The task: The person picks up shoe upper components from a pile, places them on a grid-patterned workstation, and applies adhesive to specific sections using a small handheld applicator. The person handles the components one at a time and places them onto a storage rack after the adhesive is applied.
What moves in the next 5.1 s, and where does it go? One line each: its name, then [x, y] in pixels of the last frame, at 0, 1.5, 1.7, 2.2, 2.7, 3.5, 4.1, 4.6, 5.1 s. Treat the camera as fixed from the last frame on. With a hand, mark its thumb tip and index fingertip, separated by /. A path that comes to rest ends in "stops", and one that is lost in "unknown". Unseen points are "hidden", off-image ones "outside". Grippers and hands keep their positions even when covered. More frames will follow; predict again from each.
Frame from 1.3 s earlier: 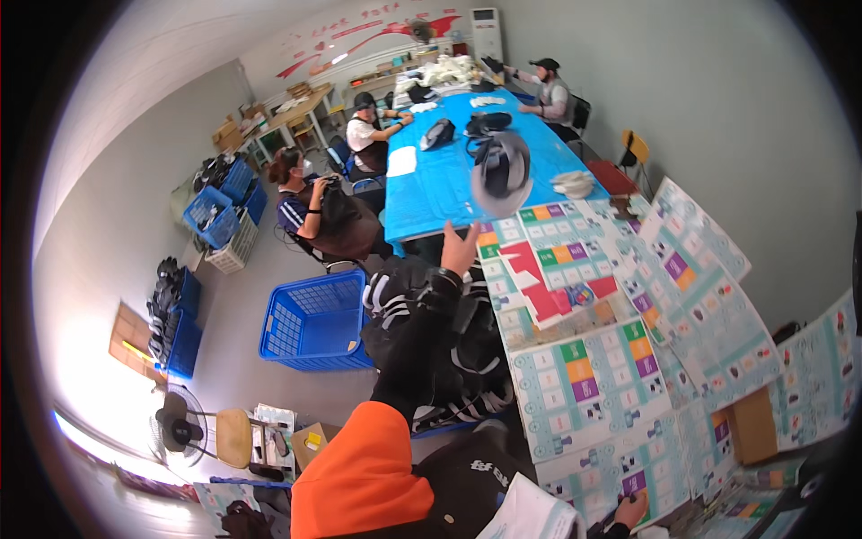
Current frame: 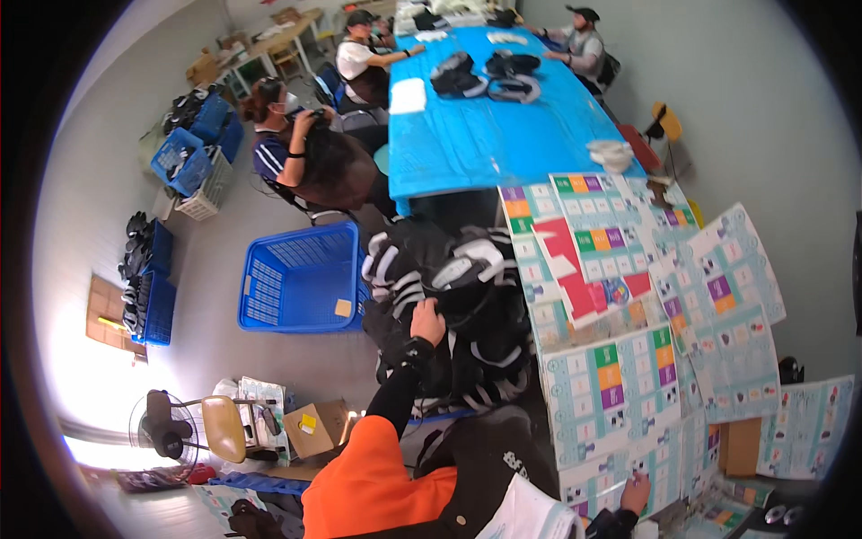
black and grey shoe upper: [442, 305] [652, 397] [617, 433] [609, 442] [601, 440] [589, 430] [445, 405] [411, 386] [373, 305]
left hand: [439, 316]/[435, 301] [620, 393]/[618, 398] [622, 430]/[634, 406] [623, 415]/[620, 411] [624, 402]/[618, 407] [527, 445]/[542, 420] [409, 376]/[422, 375] [368, 380]/[390, 361] [340, 281]/[356, 279]
right hand: [627, 482]/[635, 476] [664, 423]/[688, 399] [649, 433]/[664, 409] [642, 443]/[654, 430] [649, 428]/[646, 430] [650, 407]/[651, 399] [487, 372]/[488, 357] [435, 357]/[430, 349] [414, 309]/[424, 304]

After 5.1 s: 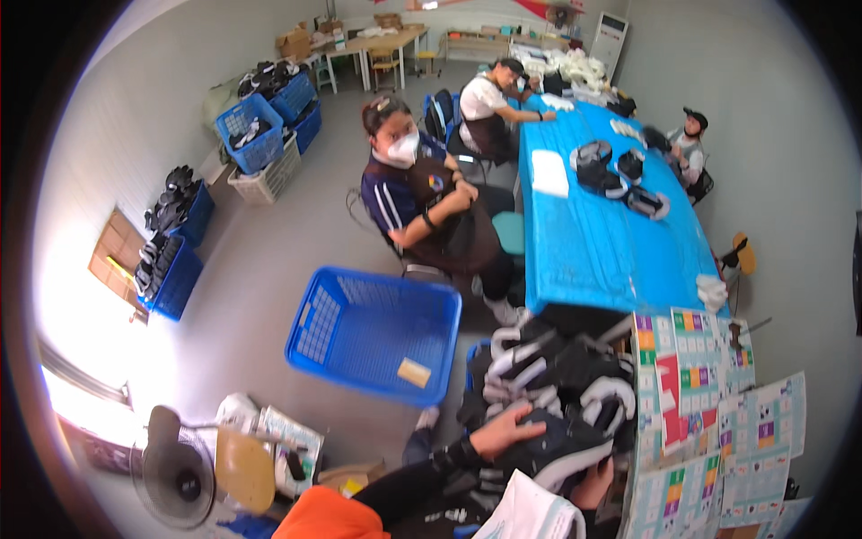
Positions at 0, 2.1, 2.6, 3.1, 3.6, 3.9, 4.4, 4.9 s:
black and grey shoe upper: [559, 447] [477, 358] [476, 356] [472, 357] [469, 366] [476, 375] [524, 438] [576, 510]
left hand: [545, 426]/[549, 420] [462, 339]/[470, 345] [461, 338]/[468, 345] [456, 340]/[463, 346] [452, 345]/[460, 350] [459, 344]/[466, 346] [472, 322]/[479, 311] outside
right hand: [597, 455]/[598, 447] [506, 381]/[510, 385] [501, 376]/[506, 383] [498, 376]/[503, 380] [497, 386]/[502, 389] [512, 388]/[518, 389] [569, 457]/[577, 454] [624, 523]/[633, 515]

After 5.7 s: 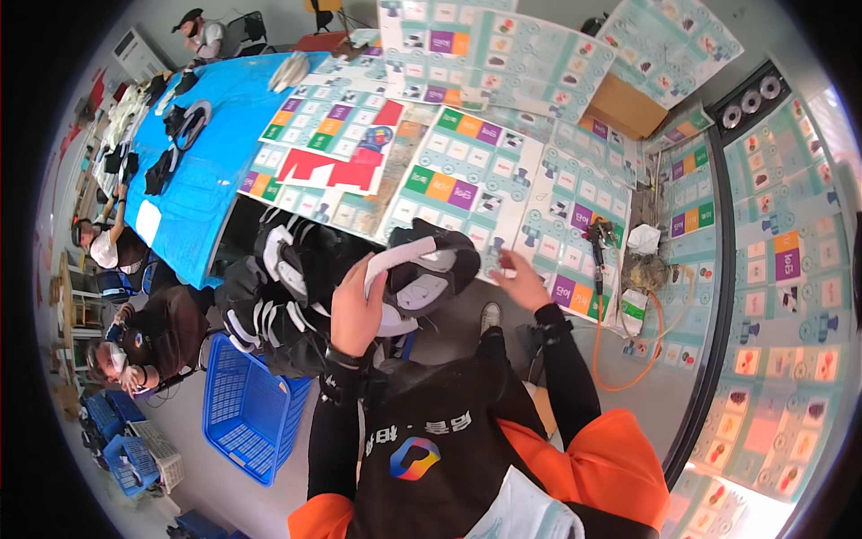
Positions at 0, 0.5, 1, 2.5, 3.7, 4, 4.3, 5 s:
black and grey shoe upper: [420, 274] [498, 198] [507, 198] [490, 194] [488, 194] [488, 195] [494, 193] [508, 194]
adhesive spray gun with orange hose: [598, 236] [598, 229] [580, 223] [541, 226] [533, 225] [532, 222] [543, 223] [545, 215]
left hand: [383, 273]/[377, 261] [491, 195]/[484, 189] [515, 188]/[503, 189] [534, 184]/[513, 193] [527, 185]/[507, 193] [523, 183]/[503, 190] [525, 187]/[508, 197] [520, 184]/[501, 186]
right hand: [495, 273]/[505, 253] [588, 255]/[601, 240] [573, 249]/[566, 242] [537, 238]/[534, 242] [530, 248]/[526, 237] stops

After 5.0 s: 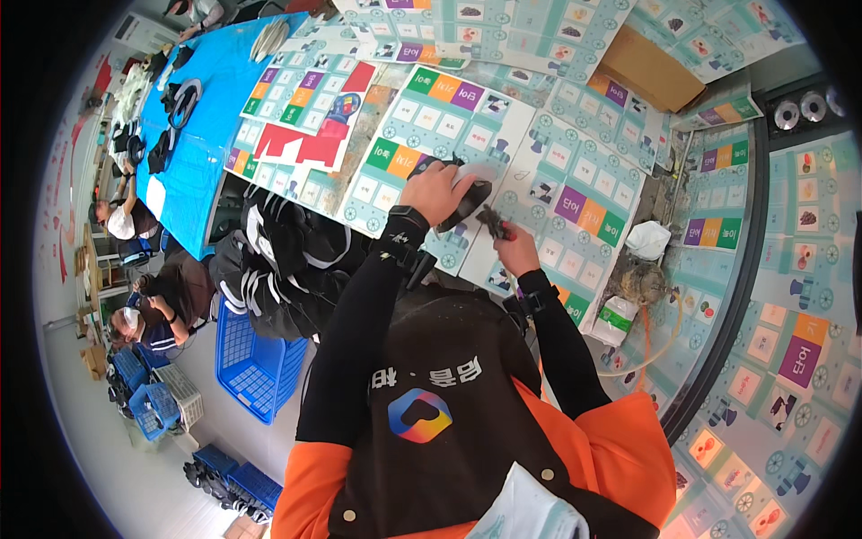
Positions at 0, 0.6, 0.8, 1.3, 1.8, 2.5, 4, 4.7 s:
black and grey shoe upper: [457, 193] [456, 199] [456, 198] [455, 196] [461, 194] [464, 194] [139, 127] [121, 162]
left hand: [470, 182]/[451, 182] [469, 188]/[449, 188] [468, 188]/[450, 188] [467, 188]/[448, 188] [477, 180]/[457, 182] [484, 181]/[461, 181] [227, 215]/[241, 208] [364, 325]/[371, 337]
right hand: [498, 243]/[497, 230] [496, 242]/[495, 232] [494, 245]/[492, 234] [492, 254]/[490, 240] [501, 245]/[499, 232] [510, 242]/[510, 234] [567, 212]/[570, 203] [505, 201]/[503, 192]

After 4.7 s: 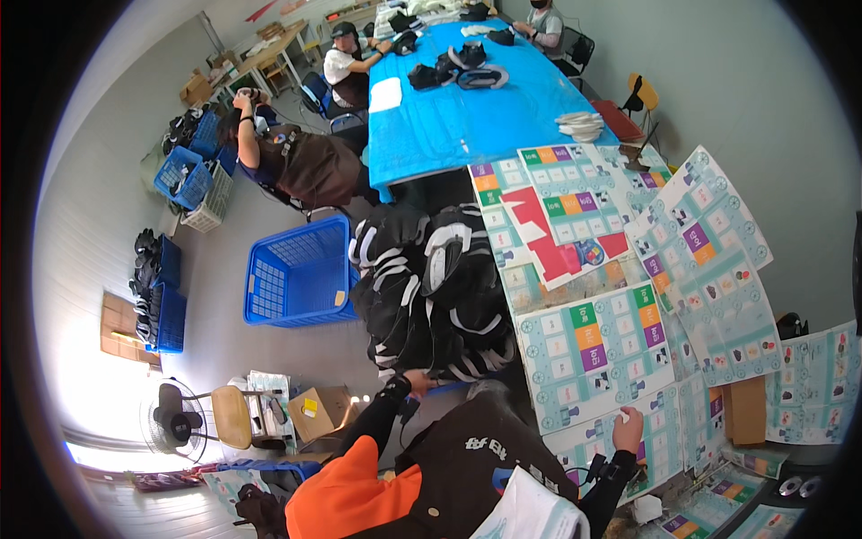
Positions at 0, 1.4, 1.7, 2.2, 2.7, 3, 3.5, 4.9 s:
black and grey shoe upper: hidden [593, 343] [578, 387] [587, 410] [583, 411] [584, 408] [587, 408] [618, 411]
left hand: [437, 381]/[429, 390] [578, 334]/[583, 337] [584, 370]/[595, 347] [593, 392]/[604, 380] [596, 401]/[604, 382] [595, 383]/[596, 377] [610, 371]/[603, 369] [628, 396]/[628, 391]
right hand: [620, 419]/[624, 413] [614, 362]/[632, 328] [620, 382]/[634, 354] [626, 407]/[636, 392] [629, 402]/[633, 394] [624, 400]/[628, 394] [631, 392]/[634, 384] [606, 466]/[626, 471]

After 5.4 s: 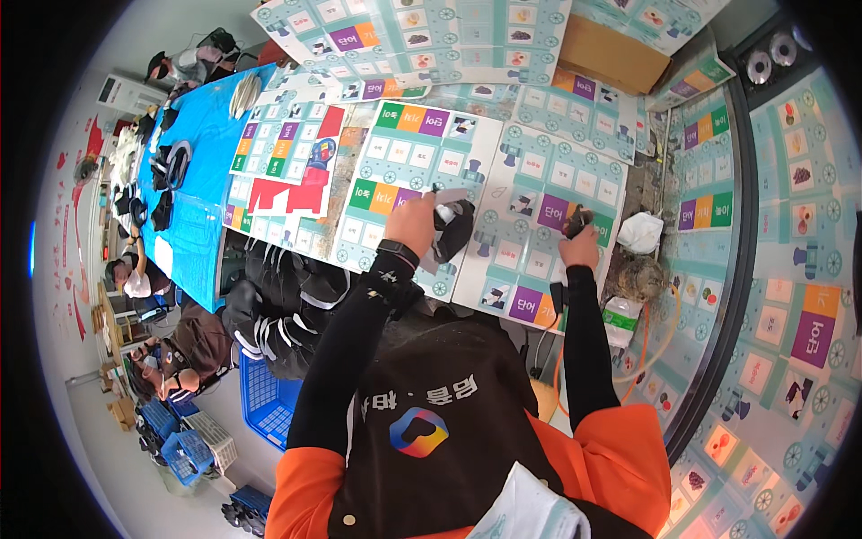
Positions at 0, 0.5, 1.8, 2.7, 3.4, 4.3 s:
black and grey shoe upper: [446, 225] [459, 217] [448, 230] [459, 214] [462, 214] [448, 214]
adhesive spray gun with orange hose: [576, 222] [491, 247] [476, 252] [479, 257] [491, 252] [502, 251]
left hand: [425, 210]/[427, 204] [449, 201]/[447, 200] [432, 214]/[430, 209] [447, 194]/[446, 195] [453, 194]/[451, 193] [450, 213]/[443, 210]
right hand: [566, 240]/[582, 228] [493, 268]/[493, 253] [487, 268]/[485, 251] [493, 270]/[489, 257] [500, 264]/[500, 257] [511, 272]/[509, 252]

